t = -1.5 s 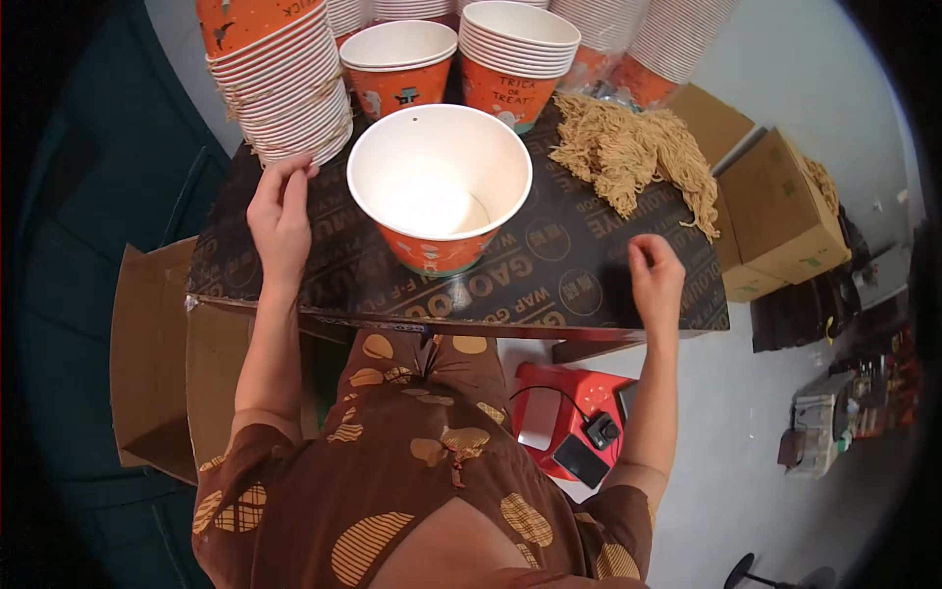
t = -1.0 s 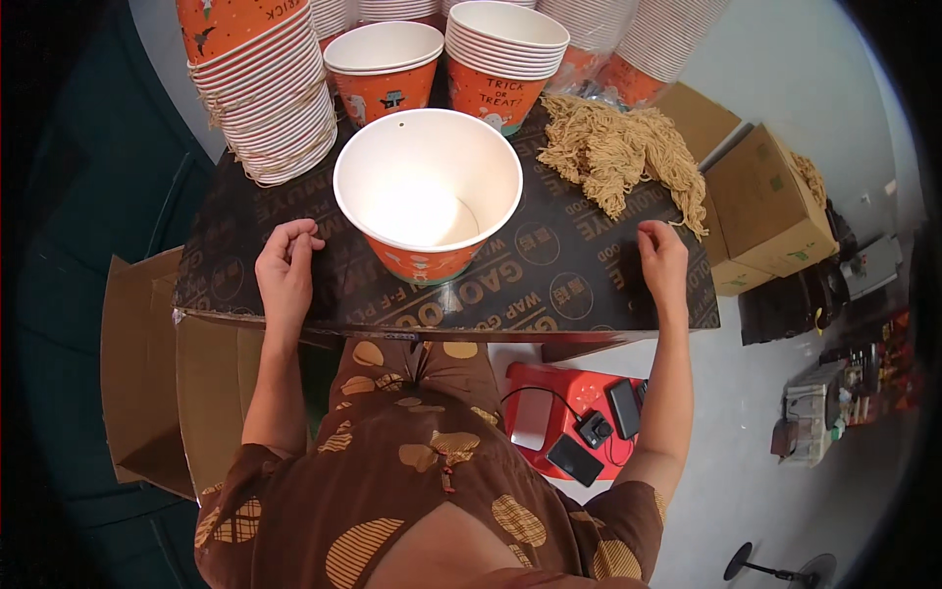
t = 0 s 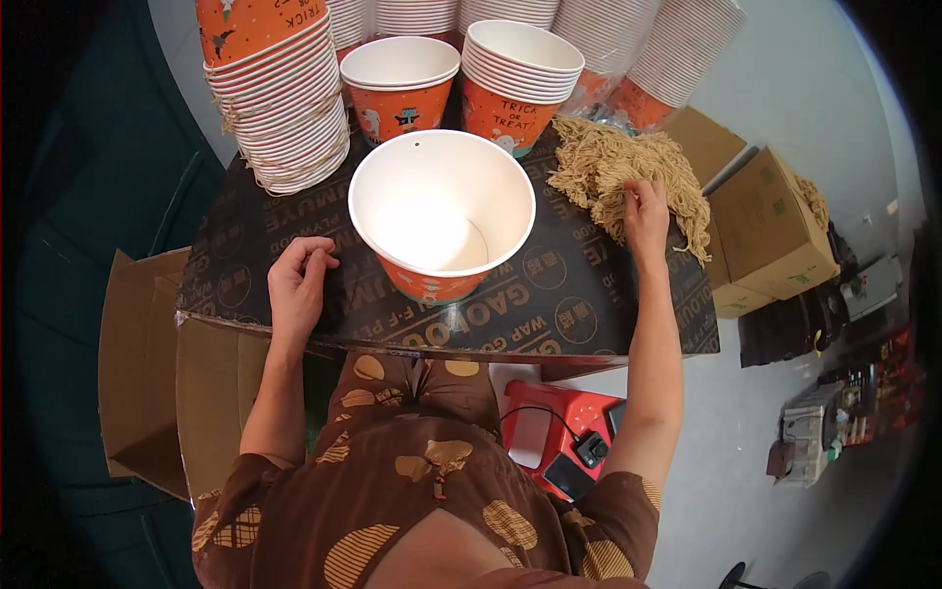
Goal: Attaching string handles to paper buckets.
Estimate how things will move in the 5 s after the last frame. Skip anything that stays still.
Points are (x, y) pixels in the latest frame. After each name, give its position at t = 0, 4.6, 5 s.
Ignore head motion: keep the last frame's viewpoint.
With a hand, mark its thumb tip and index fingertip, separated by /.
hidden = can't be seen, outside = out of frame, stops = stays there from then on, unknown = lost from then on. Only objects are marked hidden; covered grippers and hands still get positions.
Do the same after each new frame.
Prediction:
right hand: (630, 192)/(629, 186) (610, 189)/(609, 188) (552, 242)/(545, 240)

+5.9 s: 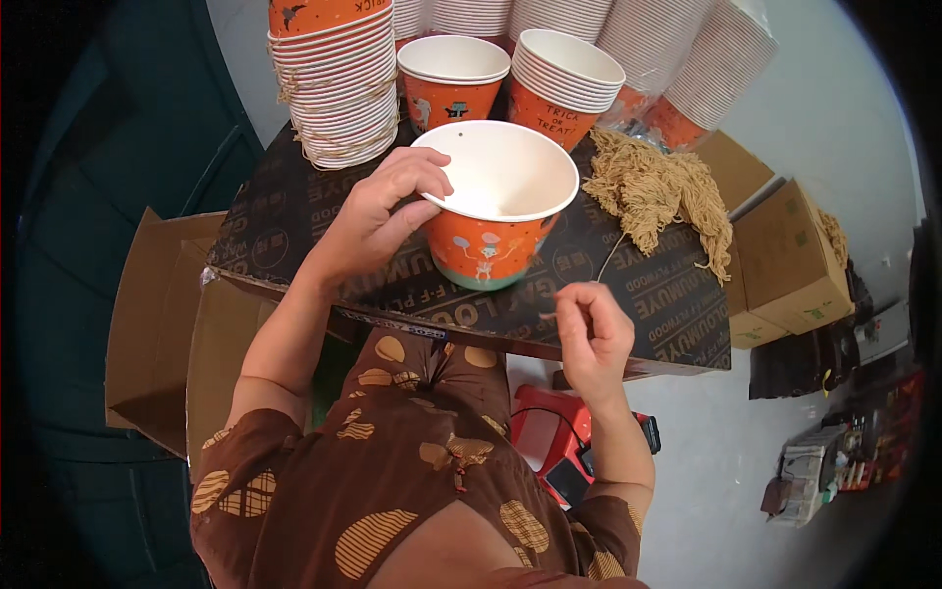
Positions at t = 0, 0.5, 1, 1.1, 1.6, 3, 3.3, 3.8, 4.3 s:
orange Halloween paper bucket: (493, 203) (494, 199) (513, 194) (515, 193) (524, 187) (517, 175) stops
piece of tan twine: (599, 277) (597, 278) hidden hidden hidden hidden hidden (601, 250) hidden
left hand: (428, 208)/(438, 201) (421, 203)/(422, 198) (468, 223)/(483, 212) (475, 217)/(484, 206) (491, 197)/(504, 182) (492, 206)/(505, 200) (490, 206)/(498, 203) (497, 213)/(510, 202) (498, 209)/(505, 202)
right hand: (559, 303)/(561, 295) (532, 276)/(575, 222) (536, 228)/(556, 226) (538, 223)/(559, 223) (552, 202)/(568, 212) (538, 210)/(558, 207) stops

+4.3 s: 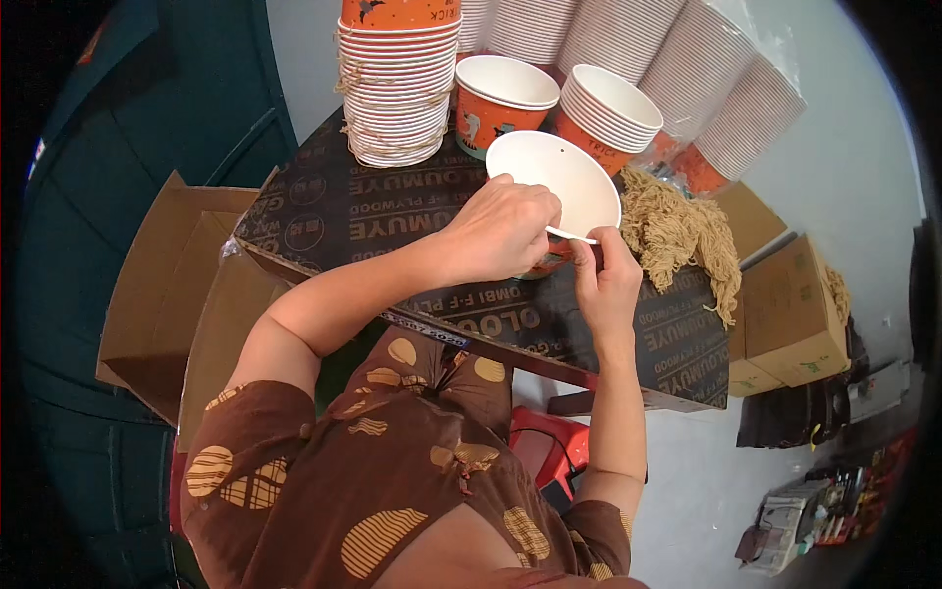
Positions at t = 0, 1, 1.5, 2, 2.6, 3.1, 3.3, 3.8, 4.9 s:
left hand: (534, 230)/(541, 224) (552, 231)/(559, 225) (559, 245)/(554, 241) (566, 250)/(552, 243) (567, 216)/(579, 203) (533, 290)/(527, 282) (537, 327)/(530, 325) (528, 289)/(510, 309) (517, 235)/(514, 212)
right hand: (571, 240)/(588, 241) (582, 244)/(613, 215) (599, 281)/(610, 252) (590, 290)/(595, 263) (596, 290)/(602, 262) (605, 298)/(600, 275) (602, 297)/(596, 275) (544, 314)/(547, 312) (568, 284)/(573, 291)

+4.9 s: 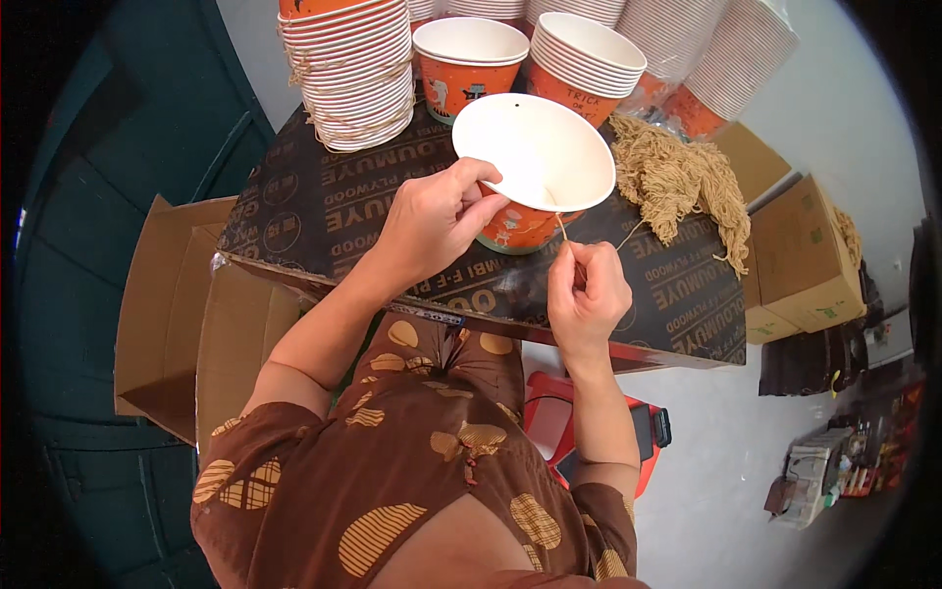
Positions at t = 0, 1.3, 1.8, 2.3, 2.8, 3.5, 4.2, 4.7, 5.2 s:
orange Halloween paper bucket: (530, 172) (523, 189) (523, 191) (523, 193) (521, 192) (520, 195) (528, 194) (518, 188) (511, 188)
piece of tan twine: (592, 265) (594, 260) (596, 261) (592, 274) (571, 281) (597, 247) (588, 258) (590, 237) (584, 248)
left hand: (499, 202)/(491, 178) (558, 213)/(561, 218) (548, 217)/(539, 214) (580, 223)/(566, 226) (576, 237)/(574, 236) (578, 246)/(575, 239) (581, 236)/(579, 231) (577, 231)/(576, 221) (569, 225)/(574, 216)
right hand: (562, 247)/(568, 255) (566, 248)/(571, 251) (562, 254)/(572, 253) (563, 271)/(568, 267) (569, 288)/(573, 282) (605, 197)/(606, 198) (596, 234)/(601, 224) (576, 244)/(586, 239) (587, 236)/(591, 215)

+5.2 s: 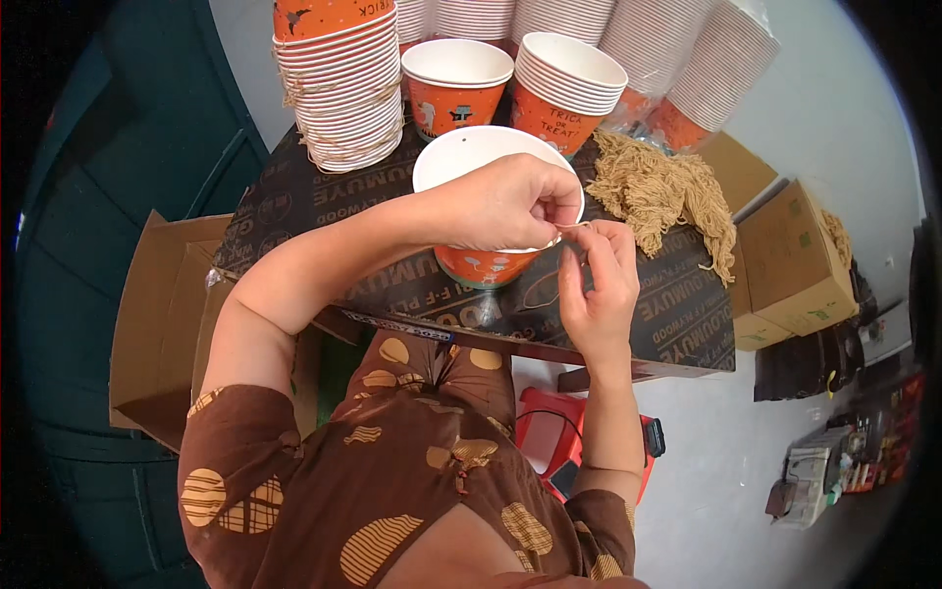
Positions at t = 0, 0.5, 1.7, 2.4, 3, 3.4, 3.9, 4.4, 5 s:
orange Halloween paper bucket: (495, 206) (507, 200) (513, 202) (513, 201) (513, 198) (513, 198) (513, 198) (499, 202) (501, 202)
piece of tan twine: (567, 262) (565, 272) (565, 275) (561, 265) (558, 270) (555, 271) (556, 275) (551, 284) (561, 285)
left hand: (551, 240)/(555, 232) (539, 226)/(557, 215) (544, 228)/(550, 217) (546, 217)/(541, 216) (544, 208)/(535, 207) (549, 220)/(543, 215) (543, 235)/(543, 223) (554, 246)/(552, 237) (550, 241)/(551, 232)
right hand: (570, 251)/(572, 231) (563, 243)/(564, 233) (556, 243)/(562, 237) (559, 267)/(565, 261) (561, 273)/(561, 267) (559, 274)/(567, 270) (567, 263)/(566, 257) (583, 254)/(570, 255) (586, 246)/(572, 253)

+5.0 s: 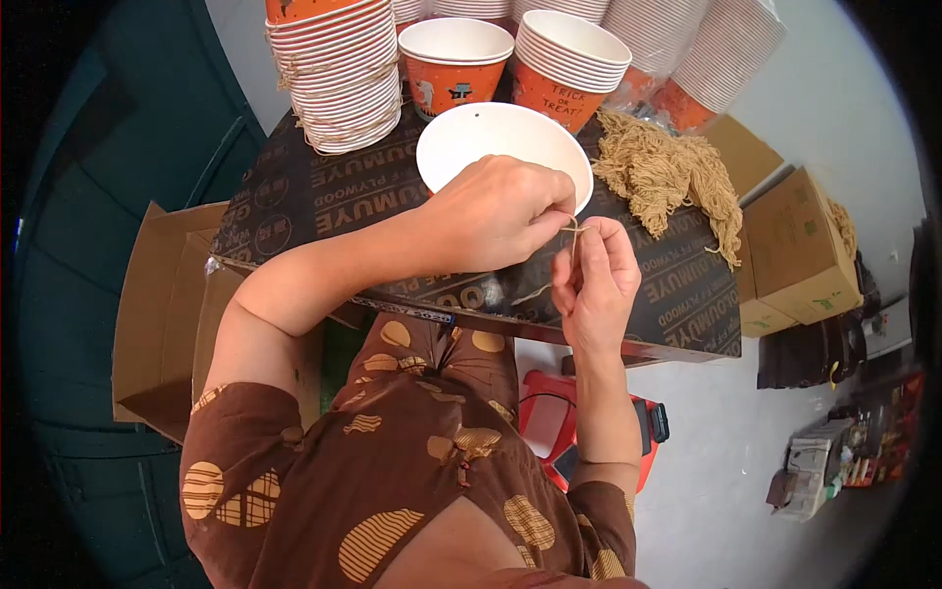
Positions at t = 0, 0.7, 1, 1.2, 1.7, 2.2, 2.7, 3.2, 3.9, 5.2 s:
orange Halloween paper bucket: (503, 180) (504, 179) (505, 179) (506, 178) (510, 179) (510, 181) (510, 182) (512, 186) (530, 200) (469, 221)
piece of tan twine: (565, 265) (562, 266) (561, 265) (560, 268) (560, 267) (559, 269) (565, 265) (564, 281) (623, 267) (539, 228)
left hand: (554, 219)/(555, 210) (545, 232)/(550, 221) (548, 225)/(548, 215) (550, 224)/(550, 213) (550, 212)/(556, 204) (544, 233)/(544, 223) (539, 210)/(533, 212) (521, 208)/(518, 205) (460, 123)/(507, 123) (462, 242)/(461, 235)
right hand: (591, 225)/(577, 232) (571, 225)/(577, 228) (565, 226)/(566, 228) (560, 235)/(562, 232) (560, 235)/(561, 228) (561, 235)/(556, 229) (568, 263)/(570, 258) (575, 284)/(571, 282) (649, 259)/(640, 258) (605, 386)/(573, 364)

